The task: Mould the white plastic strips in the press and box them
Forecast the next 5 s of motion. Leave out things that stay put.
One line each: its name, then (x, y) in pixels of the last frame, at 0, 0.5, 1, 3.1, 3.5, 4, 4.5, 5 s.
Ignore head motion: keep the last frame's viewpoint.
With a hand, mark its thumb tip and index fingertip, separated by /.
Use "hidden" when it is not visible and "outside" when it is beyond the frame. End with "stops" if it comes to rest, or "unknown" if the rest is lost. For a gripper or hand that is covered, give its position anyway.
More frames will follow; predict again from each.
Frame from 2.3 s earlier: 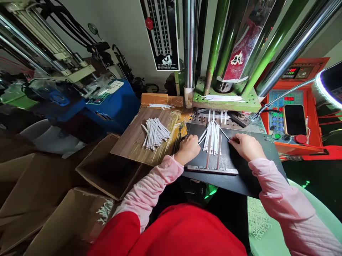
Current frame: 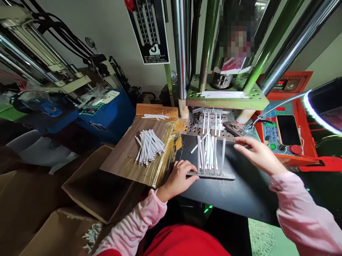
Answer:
slotted metal bar: (211, 176) (209, 175) (211, 177) hidden hidden (211, 111) (211, 111) hidden
slotted metal bar: (212, 111) hidden hidden (211, 182) stops
bunch of four white plastic strips: (212, 123) hidden hidden (219, 206) stops
white plastic strip: (208, 156) (206, 163) (201, 159) hidden (207, 125) (207, 129) stops
white plastic strip: (215, 156) (220, 161) (222, 161) hidden (215, 125) (215, 131) stops
white plastic strip: (200, 155) (203, 160) (195, 158) hidden (203, 126) (203, 129) stops
white plastic strip: (223, 156) (227, 161) (229, 162) hidden (219, 126) (219, 130) stops
left hand: (198, 179)/(196, 175) (192, 174)/(194, 172) (190, 173)/(191, 171) unknown

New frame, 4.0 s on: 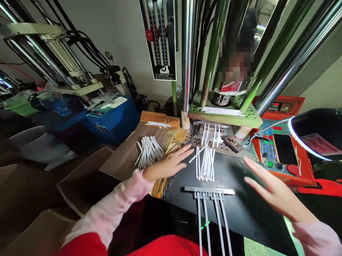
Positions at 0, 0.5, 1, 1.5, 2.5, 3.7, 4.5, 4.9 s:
bunch of four white plastic strips: (213, 224) (213, 224) (213, 224) (213, 224) (230, 199) hidden hidden hidden
white plastic strip: (196, 155) (196, 155) (196, 155) (196, 155) (196, 155) (196, 155) (188, 150) (174, 156)
white plastic strip: hidden hidden hidden hidden hidden hidden (229, 165) (227, 185)
left hand: (184, 163)/(195, 150) (158, 195)/(175, 178) (157, 195)/(174, 178) (172, 202)/(179, 181) (223, 199)/(225, 196) (187, 163)/(183, 161) (178, 153)/(179, 158) (177, 178)/(174, 178)
right hand: (247, 180)/(242, 160) (264, 234)/(256, 207) (264, 234)/(256, 207) (254, 236)/(253, 208) (211, 203)/(209, 202) (255, 199)/(256, 199) (245, 179)/(243, 179) (221, 205)/(220, 204)

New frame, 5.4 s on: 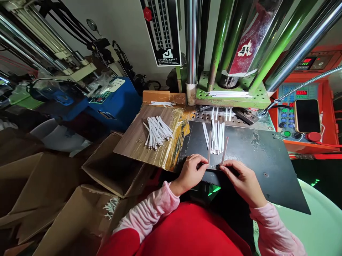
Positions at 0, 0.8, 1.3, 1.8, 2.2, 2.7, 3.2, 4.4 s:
slotted metal bar: (213, 169) (221, 168) (218, 168) (218, 168) (218, 168) (224, 168) (221, 167) (222, 156)
white plastic strip: (209, 149) (220, 148) (221, 148) (221, 148) (221, 148) (221, 148) (221, 148) (213, 145)
white plastic strip: (224, 151) (236, 150) (235, 150) (235, 150) (235, 150) (235, 150) (235, 150) (219, 150)
white plastic strip: hidden hidden (206, 134) (202, 133) (210, 145) (214, 147) (213, 147) (189, 147)
white plastic strip: hidden hidden hidden (225, 136) (229, 147) (254, 150) (243, 154) (229, 152)
left hand: (207, 164)/(207, 165) (212, 164)/(214, 166) (206, 148)/(203, 147) (197, 145)/(197, 148) (208, 161)/(207, 163) (208, 162)/(208, 165) (208, 165)/(208, 164) (199, 155)/(200, 153)
right hand: (222, 167)/(221, 169) (231, 162)/(227, 160) (225, 151)/(228, 151) (231, 151)/(235, 153) (238, 153)/(238, 157) (240, 169)/(238, 171) (234, 169)/(233, 171) (244, 89)/(240, 94)

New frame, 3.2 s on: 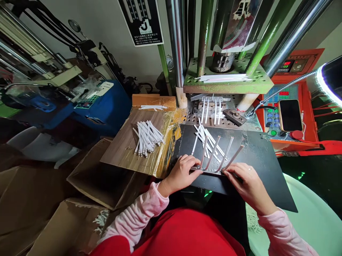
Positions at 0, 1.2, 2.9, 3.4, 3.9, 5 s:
slotted metal bar: (211, 99) (213, 101) (210, 168) stops
slotted metal bar: (212, 172) (212, 163) hidden hidden hidden hidden
white plastic strip: (207, 112) (204, 119) (210, 183) stops
white plastic strip: (215, 112) (215, 120) (220, 180) stops
white plastic strip: (203, 112) (199, 121) (204, 183) stops
white plastic strip: (220, 112) (219, 120) (225, 180) stops
white plastic strip: (213, 153) (203, 150) hidden (205, 115) stops
white plastic strip: (226, 154) (210, 156) hidden (213, 116) stops
white plastic strip: (204, 151) (180, 154) hidden (200, 117) (202, 115) (202, 115)
white plastic strip: (234, 158) (220, 157) hidden (219, 117) stops
left hand: (201, 171)/(200, 169) (190, 162)/(191, 160) unknown
right hand: (226, 174)/(225, 175) (231, 92)/(228, 97) unknown

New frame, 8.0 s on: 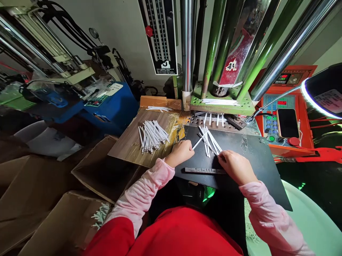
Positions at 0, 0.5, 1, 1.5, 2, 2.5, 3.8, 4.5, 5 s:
slotted metal bar: hidden hidden hidden hidden hidden hidden (214, 103) (214, 103) (218, 126)
white plastic strip: (211, 119) (211, 119) (211, 119) (211, 119) (211, 119) (211, 119) (211, 119) (211, 119) (215, 148)
white plastic strip: (218, 120) (218, 120) (218, 120) (218, 120) (218, 120) (218, 120) (218, 120) (218, 120) (225, 149)
white plastic strip: (205, 118) (205, 118) (205, 118) (205, 118) (205, 118) (205, 118) (205, 118) (205, 118) (208, 146)
white plastic strip: (223, 120) (223, 120) (223, 120) (223, 120) (223, 120) (223, 120) (223, 120) (223, 120) (231, 149)
white plastic strip: (198, 142) (194, 137) (201, 153) (212, 152) (209, 151) (209, 151) (209, 151) (207, 156) (206, 161)
white plastic strip: (215, 142) (228, 153) (221, 159) (221, 153) (220, 153) (220, 153) (220, 153) (217, 161) (219, 169)
white plastic strip: hidden hidden hidden hidden hidden (202, 133) (198, 149) (195, 155) (192, 161)
white plastic strip: hidden hidden hidden hidden hidden (221, 145) (229, 151) (226, 157) (234, 161)
left hand: (189, 150)/(191, 152) (186, 147)/(187, 147) (201, 167)/(201, 169) (206, 167)/(206, 168) (207, 150)/(213, 153) (215, 149)/(209, 147) (199, 164)/(199, 167) (197, 172)/(199, 168) (194, 165)/(195, 165)
right hand: (220, 157)/(221, 161) (220, 170)/(219, 172) (218, 172)/(216, 172) (219, 169)/(218, 170) (220, 152)/(220, 153) (230, 153)/(229, 151) (224, 169)/(224, 171) (225, 103)/(226, 103) unknown

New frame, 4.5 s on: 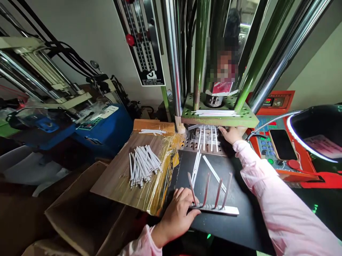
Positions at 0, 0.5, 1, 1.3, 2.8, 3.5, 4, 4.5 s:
slotted metal bar: (214, 209) (210, 205) (185, 168) (195, 168) hidden hidden hidden (205, 129)
slotted metal bar: (209, 127) (215, 152) (225, 194) (212, 204) stops
white plastic strip: (204, 139) (212, 175) (226, 235) (213, 246) (210, 227) stops
white plastic strip: (212, 139) (223, 176) (243, 239) (228, 249) (223, 227) stops
white plastic strip: (200, 138) (206, 174) (216, 232) (204, 243) (203, 227) stops
white plastic strip: (216, 139) (230, 177) (253, 241) (236, 249) (231, 227) stops
white plastic strip: (206, 190) (205, 199) (169, 151) (179, 150) (201, 139) stops
white plastic strip: (218, 193) (221, 207) (187, 150) (197, 151) (210, 138) (212, 141) stops
white plastic strip: (192, 188) (189, 199) (157, 160) (168, 157) (197, 136) (200, 142) (200, 144) (199, 140)
white plastic strip: (227, 191) (236, 199) (196, 148) (210, 148) (216, 139) (217, 143) (217, 144) (216, 141)
left hand: (196, 212)/(197, 206) (191, 204)/(193, 204) (171, 173)/(171, 171) (181, 171)/(181, 168) (201, 132)/(201, 127) (200, 133)/(208, 129) (200, 134)/(207, 129) (179, 203)/(185, 176)

